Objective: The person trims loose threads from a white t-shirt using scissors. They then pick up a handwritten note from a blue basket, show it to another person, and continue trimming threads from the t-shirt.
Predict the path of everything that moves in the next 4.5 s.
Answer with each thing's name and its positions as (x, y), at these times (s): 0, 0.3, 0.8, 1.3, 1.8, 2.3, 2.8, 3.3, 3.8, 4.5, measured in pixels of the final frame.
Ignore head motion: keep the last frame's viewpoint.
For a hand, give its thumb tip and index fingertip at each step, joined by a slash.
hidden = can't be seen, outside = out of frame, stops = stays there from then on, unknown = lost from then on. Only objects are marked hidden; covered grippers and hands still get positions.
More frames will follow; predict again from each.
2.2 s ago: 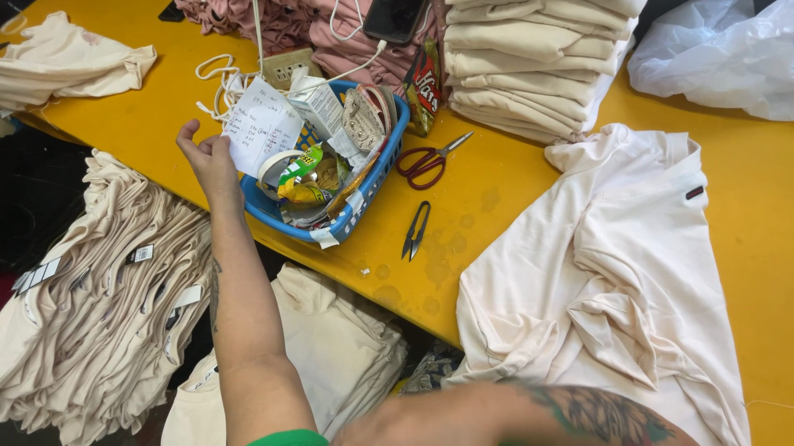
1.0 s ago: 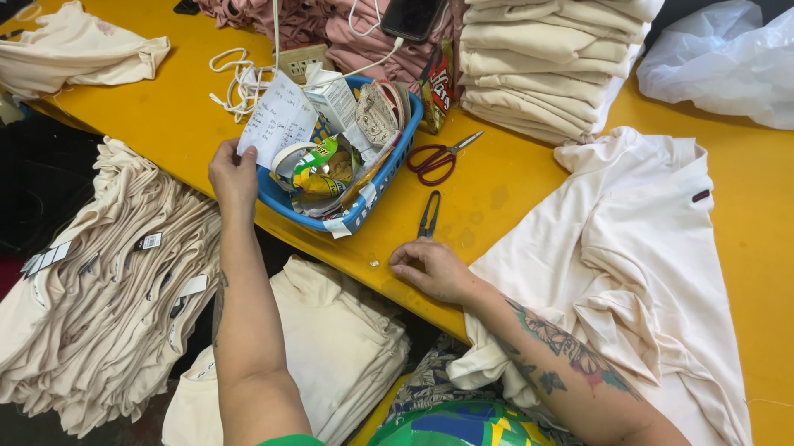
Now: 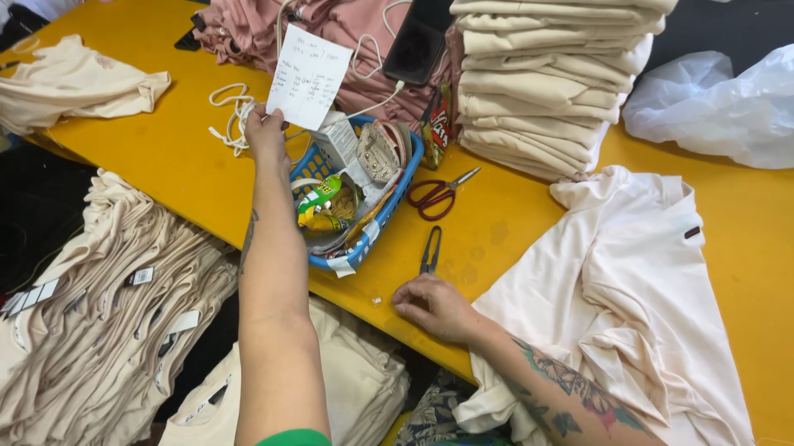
handwritten paper note: (308, 77) (309, 80) (274, 80) (283, 79) (285, 76) (293, 76) (295, 75) (295, 74) (296, 76) (296, 86)
left hand: (275, 110)/(268, 105) (274, 116)/(272, 110) (260, 122)/(259, 115) (261, 119)/(264, 111) (261, 117)/(264, 111) (264, 115)/(267, 109) (265, 116)/(266, 112) (265, 117)/(267, 112) (267, 117)/(272, 111) (272, 117)/(275, 108)

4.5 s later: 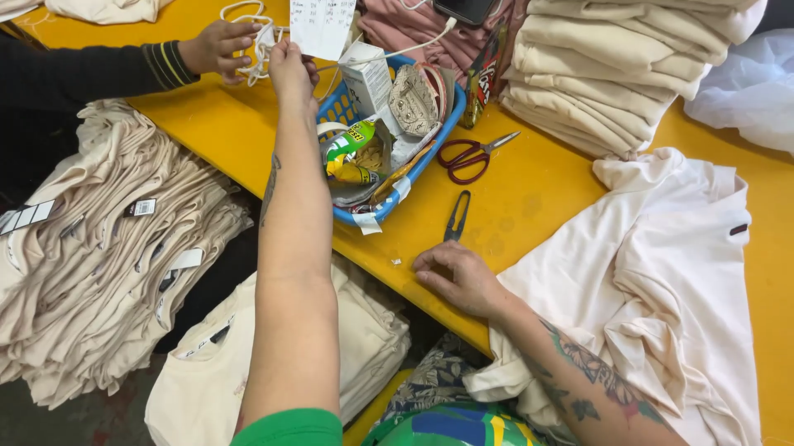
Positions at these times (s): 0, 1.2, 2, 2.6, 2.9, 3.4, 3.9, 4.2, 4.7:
left hand: (292, 48)/(297, 39) (311, 41)/(319, 43) (317, 41)/(323, 46) (320, 45)/(326, 50) (321, 45)/(327, 49) (306, 39)/(309, 55) (294, 38)/(297, 36) (287, 17)/(292, 12) (600, 176)/(613, 159)
right hand: (417, 278)/(414, 270) (418, 276)/(414, 269) (419, 277)/(416, 270) (420, 278)/(417, 272) (421, 279)/(418, 273) (421, 279)/(417, 271) (418, 276)/(415, 269) (420, 269)/(417, 266) (499, 225)/(497, 223)

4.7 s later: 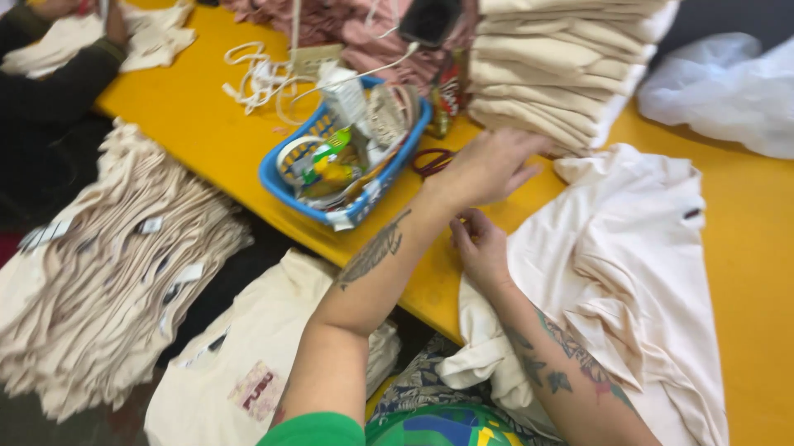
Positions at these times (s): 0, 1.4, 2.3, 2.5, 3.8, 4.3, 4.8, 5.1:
green and yellow snack packet: (328, 162) (341, 149) (344, 152) (345, 158) (342, 164) stops
left hand: (532, 167)/(542, 152) (333, 169)/(334, 172) (330, 168)/(333, 168) (328, 167)/(332, 168) (314, 166)/(319, 170) (320, 163)/(330, 161) (323, 179)/(325, 178) (319, 175)/(320, 175)
right hand: (456, 221)/(455, 221) (490, 211)/(487, 213) (488, 209)/(485, 211) (486, 209)/(483, 211) (483, 210)/(481, 212) stops

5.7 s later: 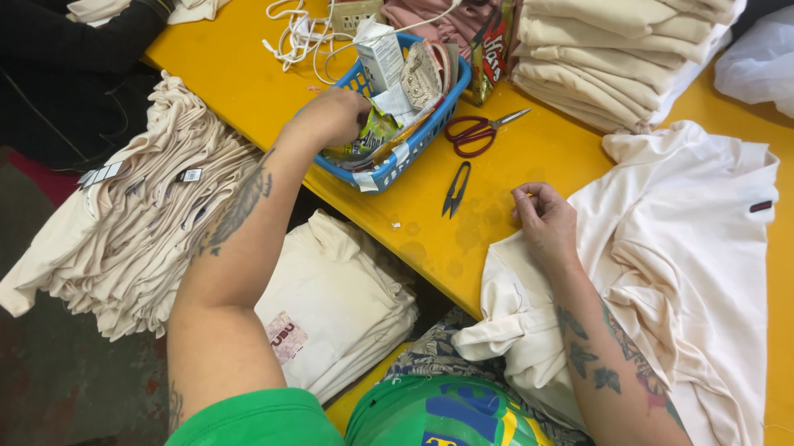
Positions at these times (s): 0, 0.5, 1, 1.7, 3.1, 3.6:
green and yellow snack packet: (371, 133) (356, 125) stops
left hand: (351, 122)/(365, 125) (559, 127)/(561, 125) (783, 309)/outside (749, 408)/(728, 422) (776, 392)/outside (516, 374)/(516, 371)

